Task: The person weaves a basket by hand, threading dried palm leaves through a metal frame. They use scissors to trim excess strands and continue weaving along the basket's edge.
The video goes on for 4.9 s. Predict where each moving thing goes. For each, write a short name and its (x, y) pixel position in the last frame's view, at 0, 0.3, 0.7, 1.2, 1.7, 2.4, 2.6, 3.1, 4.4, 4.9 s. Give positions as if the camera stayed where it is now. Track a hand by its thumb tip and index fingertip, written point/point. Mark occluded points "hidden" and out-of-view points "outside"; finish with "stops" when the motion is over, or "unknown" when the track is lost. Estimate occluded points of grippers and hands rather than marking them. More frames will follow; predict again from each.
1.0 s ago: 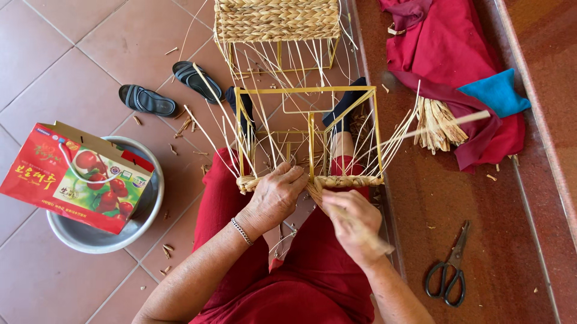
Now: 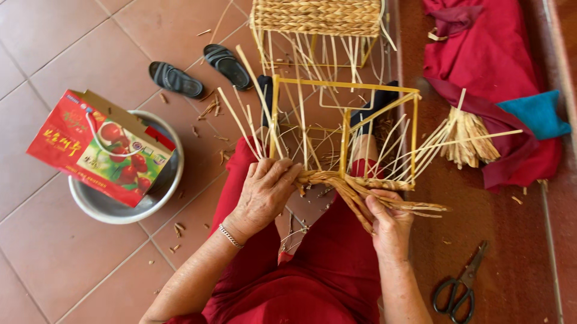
bunch of tan dried palm leaf strands: (374, 202) (373, 211) (365, 218) (367, 213) (384, 203) (396, 205) (393, 206) (380, 203) (382, 214) (378, 207)
long thin pale reed strand: (455, 141) (455, 141) (455, 141) (455, 141) (455, 141) (398, 201) (399, 198) (381, 224) (455, 107) hidden
left hand: (293, 189)/(298, 165) (293, 190)/(305, 172) (297, 193)/(308, 177) (338, 193)/(349, 186) (343, 187)/(365, 188) (370, 199)/(362, 187) (365, 188)/(366, 183) (346, 200)/(352, 193) (360, 180)/(368, 140) (358, 175)/(370, 168)
right hand: (371, 199)/(375, 194) (365, 209)/(370, 204) (356, 216)/(360, 213) (371, 210)/(356, 201) (386, 209)/(393, 200) (388, 190)/(382, 190) (389, 184)/(383, 183) (368, 184)/(381, 181) (382, 179)/(383, 176) (374, 215)/(390, 214)

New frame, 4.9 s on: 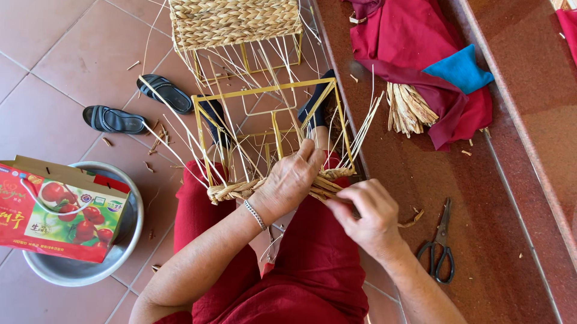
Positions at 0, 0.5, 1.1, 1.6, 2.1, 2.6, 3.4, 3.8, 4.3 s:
bunch of tan dried palm leaf strands: (330, 191) (326, 194) (330, 182) (343, 196) (345, 198) (335, 192) (334, 185) (332, 188) (331, 189)
long thin pale reed strand: hidden hidden (380, 104) (441, 137) (382, 96) (333, 63) (433, 94) (448, 135) (344, 62)
left hand: (306, 165)/(314, 156) (317, 169)/(317, 166) (313, 191)/(328, 164) (336, 180)/(321, 170) (320, 174)/(318, 168) (325, 162)/(316, 161) (294, 151)/(290, 136) (301, 157)/(299, 156) (294, 157)/(291, 162)
right hand: (328, 200)/(341, 194) (324, 208)/(334, 202) (339, 185)/(338, 177) (355, 159)/(353, 156) (331, 168)/(344, 166) (332, 180)/(332, 178) (331, 168)/(333, 162) (336, 172)/(336, 166) (337, 159)/(334, 165)

